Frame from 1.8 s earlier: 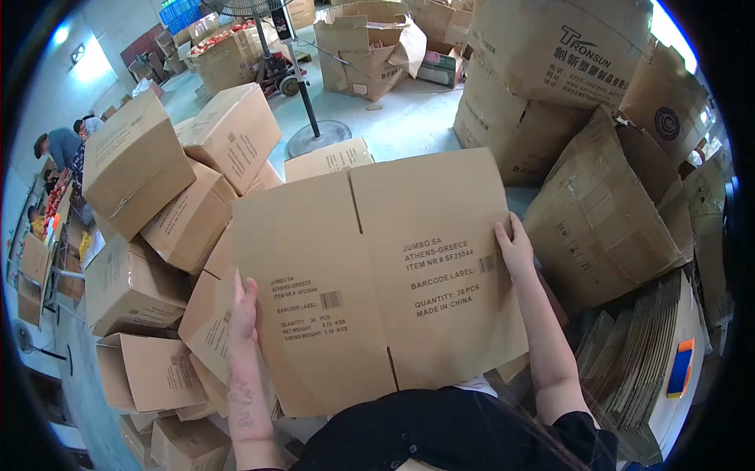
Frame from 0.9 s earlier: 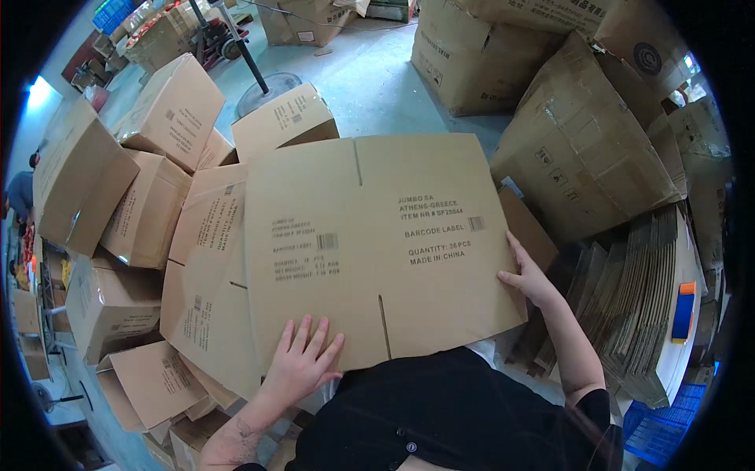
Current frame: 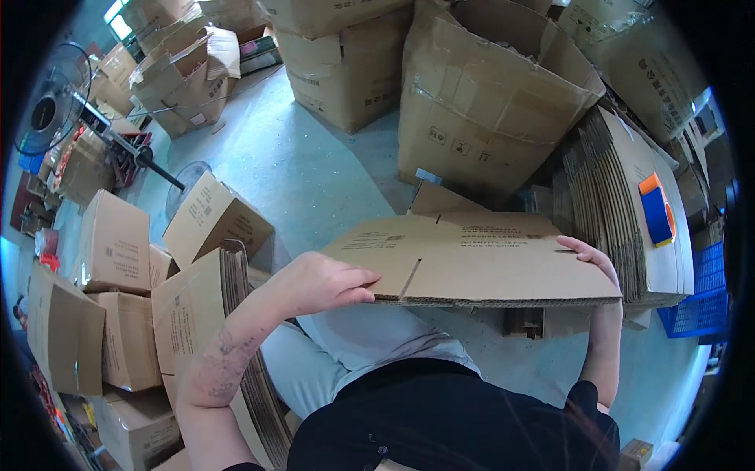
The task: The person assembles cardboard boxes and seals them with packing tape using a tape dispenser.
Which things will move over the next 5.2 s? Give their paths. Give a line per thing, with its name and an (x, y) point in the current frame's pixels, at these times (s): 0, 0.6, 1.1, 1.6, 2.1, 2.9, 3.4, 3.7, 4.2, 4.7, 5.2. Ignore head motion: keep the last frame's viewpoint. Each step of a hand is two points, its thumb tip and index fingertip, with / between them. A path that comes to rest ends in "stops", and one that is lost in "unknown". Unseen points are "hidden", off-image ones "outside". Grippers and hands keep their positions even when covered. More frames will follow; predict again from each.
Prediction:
brown printed cardboard box: (466, 259) (504, 236) (533, 211) (515, 201) (509, 218) (506, 218) (491, 220) (493, 226) (487, 226) (489, 216) (496, 222)
left hand: (369, 298)/(371, 278) (399, 234)/(440, 213) (459, 265)/(465, 237) (394, 113)/(387, 117) (439, 160)/(433, 131) (455, 170)/(453, 125) (447, 217)/(462, 180) (448, 233)/(459, 224) (388, 308)/(413, 270) (416, 230)/(400, 196) (412, 259)/(428, 239)
right hand: (581, 255)/(561, 237) (613, 221)/(587, 218) (545, 220)/(601, 199) (613, 290)/(636, 227) (584, 291)/(606, 240) (558, 301)/(553, 262) (528, 285)/(515, 280) (595, 289)/(536, 270) (559, 357)/(518, 293) (534, 268)/(571, 242) (546, 167)/(558, 136)

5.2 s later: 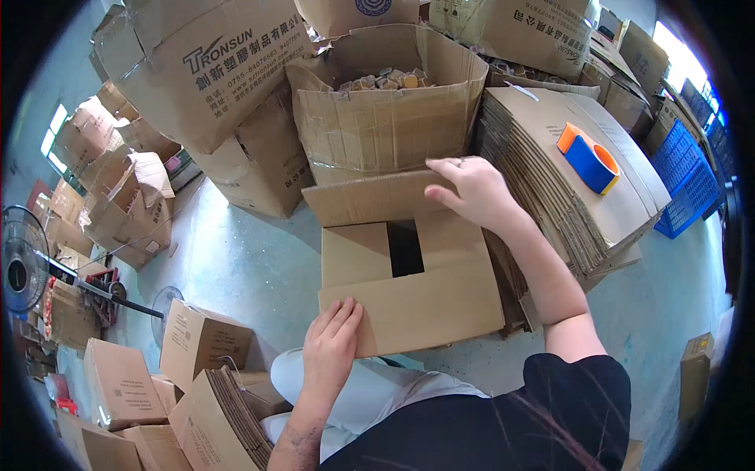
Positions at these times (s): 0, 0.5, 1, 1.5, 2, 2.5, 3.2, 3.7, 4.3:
brown printed cardboard box: (407, 268) (408, 277) (416, 271) (414, 282) (416, 282) (415, 276) (405, 281) (379, 287) (379, 287)
orange and blue tape dispenser: (589, 159) (589, 159) (589, 159) (572, 147) (451, 194) (429, 209) (404, 223) (400, 248) (401, 258)
left hand: (351, 331)/(356, 309) (359, 311)/(355, 288) (418, 296)/(413, 259) (417, 311)/(404, 268) (413, 311)/(395, 264) (385, 296)/(383, 263) (376, 297)/(376, 270) (361, 242)/(367, 240) (260, 231)/(266, 233)
right hand: (433, 192)/(432, 155) (448, 293)/(434, 272) (448, 284)/(430, 262) (566, 152)/(580, 138) (454, 220)/(436, 190) (437, 228)/(416, 198) (418, 198)/(407, 199) (408, 223)/(405, 228) (402, 248)/(406, 229)

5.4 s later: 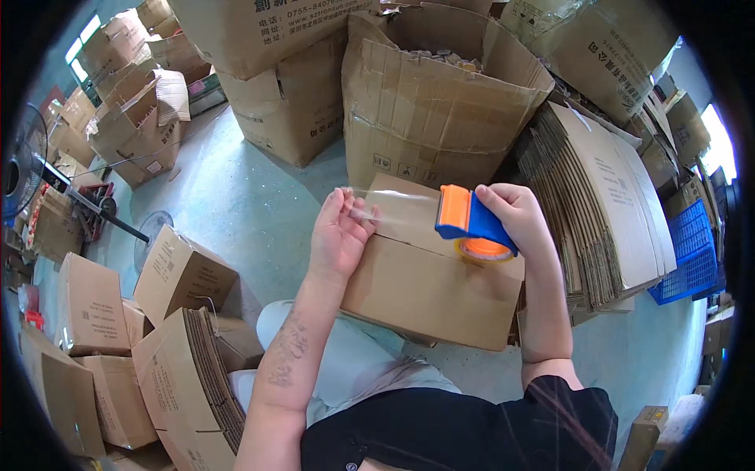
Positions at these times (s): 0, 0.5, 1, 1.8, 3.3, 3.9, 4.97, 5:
orange and blue tape dispenser: (475, 224) (467, 243) (499, 241) (512, 202) (494, 273) (484, 290) (499, 257) (498, 256)
left hand: (332, 193)/(343, 194) (332, 178)/(329, 194) (260, 170)/(259, 184) (262, 204)/(327, 142) (306, 175)/(303, 191) (338, 178)/(348, 188) (318, 192)/(315, 202) (318, 193)/(315, 203)
right hand: (479, 189)/(480, 209) (465, 222)/(472, 219) (501, 220)/(501, 214) (502, 156)/(475, 171) (480, 203)/(467, 236) (448, 239)/(467, 249) (488, 227)/(504, 239) (487, 227)/(504, 239)

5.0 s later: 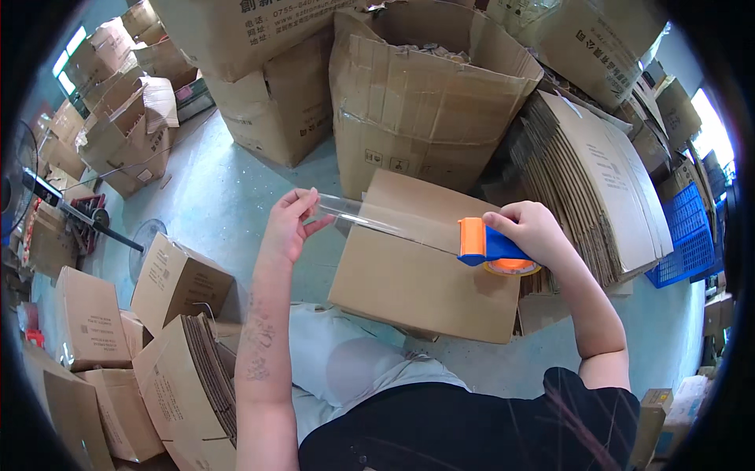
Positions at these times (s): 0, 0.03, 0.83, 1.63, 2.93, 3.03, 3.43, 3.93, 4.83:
brown printed cardboard box: (427, 254) (427, 254) (427, 254) (441, 256) (433, 278) (430, 276) (425, 255) (433, 264) (417, 245)
orange and blue tape dispenser: (497, 246) (496, 245) (488, 246) (484, 250) (513, 309) (509, 306) (499, 263) (552, 282) (539, 209)
left hand: (311, 191)/(308, 201) (311, 191)/(308, 202) (355, 224)/(356, 236) (402, 203)/(381, 179) (373, 213)/(362, 181) (373, 214)/(360, 182) (364, 201)/(345, 175) (393, 215)/(382, 190) (393, 321)/(365, 296)
right hand: (484, 216)/(500, 228) (483, 217)/(500, 228) (476, 214)/(495, 225) (478, 227)/(501, 240) (510, 301)/(530, 305) (500, 296)/(521, 301) (497, 268)/(509, 271) (558, 267)/(570, 279) (554, 196)/(542, 190)

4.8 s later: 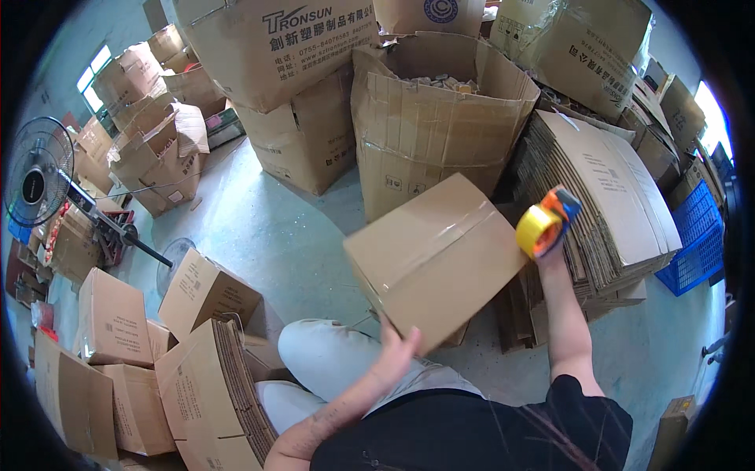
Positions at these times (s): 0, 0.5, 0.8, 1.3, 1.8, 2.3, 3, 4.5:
brown printed cardboard box: (434, 259) (403, 256) (403, 256) (403, 256) (405, 261) (452, 255) stops
orange and blue tape dispenser: (546, 224) (478, 185) (437, 294) (424, 316) (437, 306) (480, 297) (447, 353) (533, 330)
left hand: (413, 326)/(388, 307) (421, 335)/(428, 330) (418, 334)/(405, 286) (396, 344)/(390, 320) (351, 308)/(330, 281) (421, 317)/(389, 277) (409, 340)/(412, 340) (350, 305)/(345, 312)
right hand: (558, 210)/(547, 205) (513, 149)/(486, 164) (433, 316)/(459, 272) (427, 343)/(448, 297) (451, 278)/(449, 293) (493, 268)/(493, 285) (462, 388)/(474, 335) (544, 340)/(547, 327)

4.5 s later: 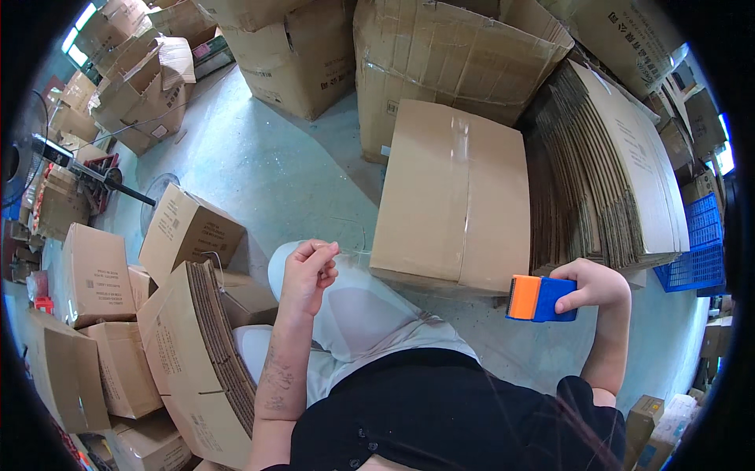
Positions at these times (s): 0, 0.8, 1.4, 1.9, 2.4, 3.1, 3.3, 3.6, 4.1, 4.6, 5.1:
brown printed cardboard box: (454, 198) (454, 198) (454, 198) (462, 201) (466, 201) (472, 201) (474, 202) (469, 201) (463, 199) stops
orange and blue tape dispenser: (541, 299) (541, 299) (541, 302) (542, 308) (556, 303) (515, 295) (501, 317) (570, 261) (499, 197) (506, 195) (506, 195)
left hand: (335, 244)/(328, 252) (368, 254)/(365, 263) (364, 251)/(362, 255) (459, 266)/(477, 232) unknown
right hand: (554, 315)/(556, 297) (552, 313)/(555, 298) (551, 313)/(555, 299) (556, 321)/(560, 306) (561, 309)/(569, 308) (509, 306)/(530, 304) (499, 312)/(509, 305) (568, 285)/(574, 272) (490, 245)/(507, 227) (486, 295)/(493, 273) (510, 296)/(502, 274)

